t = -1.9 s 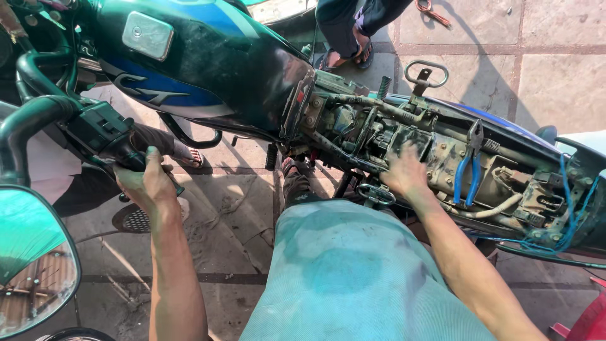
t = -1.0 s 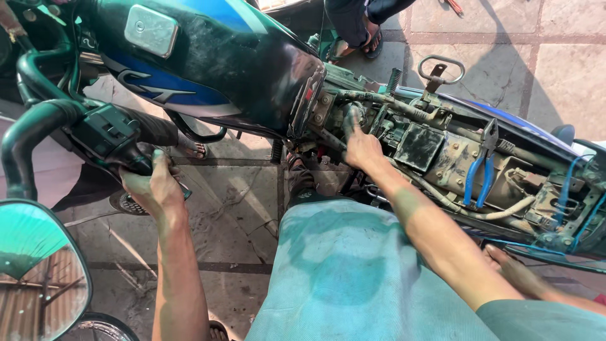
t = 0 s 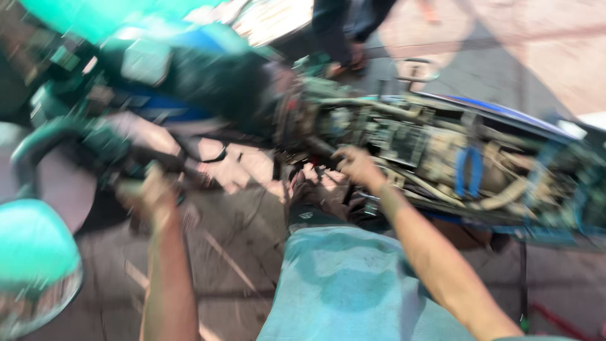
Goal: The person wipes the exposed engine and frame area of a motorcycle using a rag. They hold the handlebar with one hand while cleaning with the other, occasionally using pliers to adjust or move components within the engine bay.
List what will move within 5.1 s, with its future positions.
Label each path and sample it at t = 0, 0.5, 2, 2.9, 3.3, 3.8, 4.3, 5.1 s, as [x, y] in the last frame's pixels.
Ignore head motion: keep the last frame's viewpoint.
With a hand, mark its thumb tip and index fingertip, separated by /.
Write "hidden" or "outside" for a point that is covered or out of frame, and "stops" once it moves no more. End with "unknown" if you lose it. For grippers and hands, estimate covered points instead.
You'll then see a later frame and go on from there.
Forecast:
left hand: [152, 161]/[141, 173] [171, 163]/[152, 161] outside outside outside outside outside outside
right hand: [339, 169]/[331, 157] [404, 261]/[404, 250] outside outside outside outside outside outside

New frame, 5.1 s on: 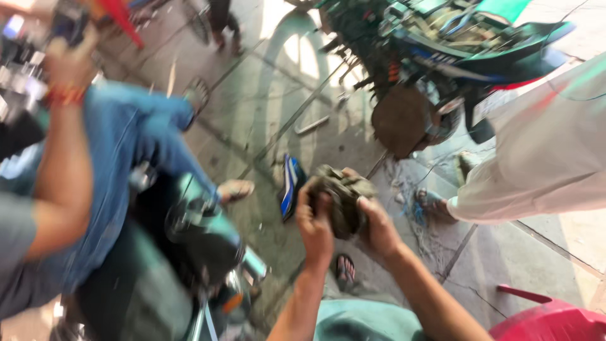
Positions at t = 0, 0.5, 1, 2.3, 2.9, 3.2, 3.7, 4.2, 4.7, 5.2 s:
blue-handled pliers: hidden [456, 27] [456, 27] [456, 27] [456, 27] [456, 27] [456, 27] [457, 44] [478, 68] [483, 78]
dirty brown rag: [339, 199] [400, 96] [462, 9] [381, 54] [378, 16] [389, 13] [377, 17] [404, 3] [454, 50] [433, 51]
left hand: [324, 195]/[321, 182] [406, 102]/[410, 71] [380, 31]/[373, 8] outside outside outside [352, 2]/outside [401, 12]/[403, 5] [443, 70]/[467, 54] [419, 57]/[434, 59]
right hand: [363, 199]/[346, 179] [409, 106]/[397, 103] outside/[466, 2] [384, 59]/[392, 58] [385, 13]/[384, 14] [402, 12]/[399, 17] [375, 23]/[381, 19] [428, 79]/[464, 68] [454, 96]/[481, 99] [465, 104]/[484, 107]

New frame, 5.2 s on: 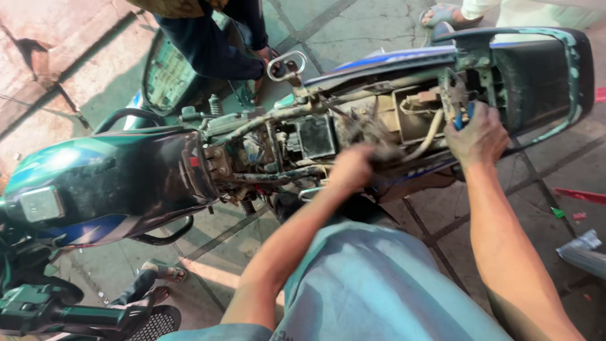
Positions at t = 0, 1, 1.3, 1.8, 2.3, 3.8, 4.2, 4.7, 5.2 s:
dirty brown rag: [369, 137] [387, 116] [381, 118] [383, 109] [380, 121] [350, 121] [345, 106] [347, 105] [343, 145]
left hand: [366, 156]/[380, 139] [382, 149]/[397, 130] [368, 139]/[388, 130] [368, 134]/[379, 126] [375, 135]/[383, 129] [349, 130]/[353, 115] [342, 133]/[346, 110] [356, 120]/[354, 88] [349, 184]/[360, 167]
right hand: [450, 121]/[473, 105] [448, 126]/[473, 110] [447, 123]/[470, 107] [444, 128]/[469, 111] [442, 126]/[466, 111] [444, 129]/[466, 112] [444, 129]/[466, 112] [447, 130]/[469, 113] [450, 130]/[470, 117]

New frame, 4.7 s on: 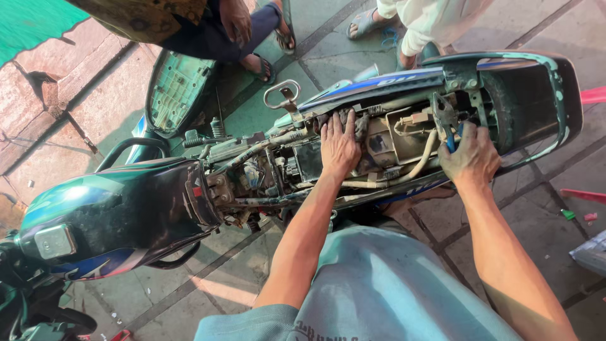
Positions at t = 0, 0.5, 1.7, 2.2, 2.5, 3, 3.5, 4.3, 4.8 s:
blue-handled pliers: [447, 127] [448, 125] [373, 170] [388, 147] [369, 154] [377, 150] [421, 199] [407, 193] [422, 214]
dirty brown rag: [343, 124] [342, 163] [304, 146] [298, 164] [298, 158] [315, 149] [352, 138] [352, 165] [362, 138]
left hand: [353, 138]/[349, 108] [350, 201]/[360, 184] [305, 148]/[302, 140] [300, 172]/[297, 162] [300, 168]/[297, 155] [314, 160]/[311, 147] [346, 139]/[351, 125] [344, 164]/[354, 157] [355, 154]/[365, 130]
right hand: [443, 144]/[464, 126] [447, 143]/[466, 131] [367, 171]/[364, 168] [374, 152]/[388, 142] [365, 168]/[381, 146] [366, 166]/[386, 136] [409, 206]/[411, 200] [396, 200]/[399, 194] [407, 224]/[417, 208]

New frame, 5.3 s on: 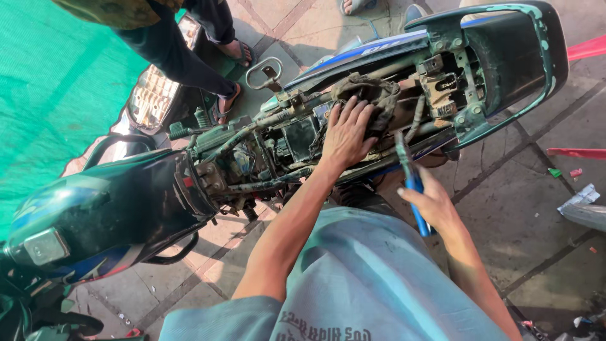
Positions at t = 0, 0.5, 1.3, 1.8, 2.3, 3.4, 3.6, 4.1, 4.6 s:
blue-handled pliers: [412, 181] [376, 126] [383, 125] [376, 124] [383, 135] [378, 145] [399, 153] [380, 148] [405, 147]
dirty brown rag: [369, 102] [352, 109] [352, 109] [348, 103] [352, 105] [349, 104] [353, 106] [346, 103] [350, 112]
left hand: [374, 141]/[368, 105] [338, 159]/[320, 130] [340, 148]/[325, 117] [348, 148]/[333, 116] [362, 153]/[352, 120] [354, 149]/[341, 116] [356, 146]/[342, 112] [372, 156]/[368, 127] [355, 157]/[339, 116]
right hand: [402, 194]/[412, 166] [369, 135]/[386, 97] [381, 136]/[394, 106] [378, 134]/[395, 107] [371, 151]/[395, 134] [375, 132]/[380, 146] [378, 135]/[378, 146] [379, 132]/[384, 143] [385, 127]/[386, 139]

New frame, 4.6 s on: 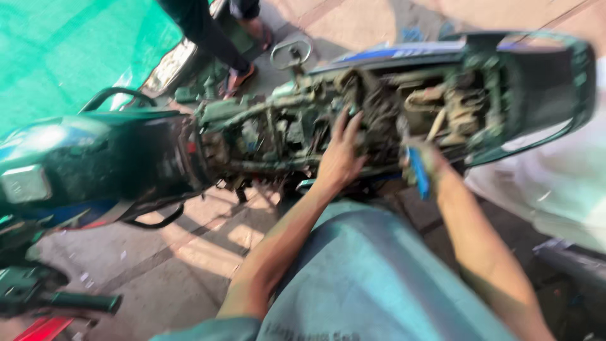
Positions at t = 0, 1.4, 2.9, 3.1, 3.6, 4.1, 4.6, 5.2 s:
blue-handled pliers: [413, 158] [391, 136] [402, 127] [402, 125] [393, 137] [399, 162] [428, 187] [422, 201]
dirty brown rag: [369, 112] [358, 82] [358, 81] [358, 81] [359, 81] [349, 85] [357, 83] [332, 101]
left hand: [363, 159]/[358, 113] [362, 127]/[370, 101] [344, 138]/[337, 106] [343, 140]/[336, 108] [359, 131]/[360, 91] [351, 118]/[356, 100] [352, 88]/[349, 69] [369, 140]/[376, 122]
right hand: [398, 135]/[395, 147] [376, 125]/[396, 124] [390, 135]/[409, 130] [392, 134]/[407, 136] [388, 135]/[408, 129] [383, 157]/[401, 148] [416, 182]/[421, 185] [413, 200]/[422, 205]

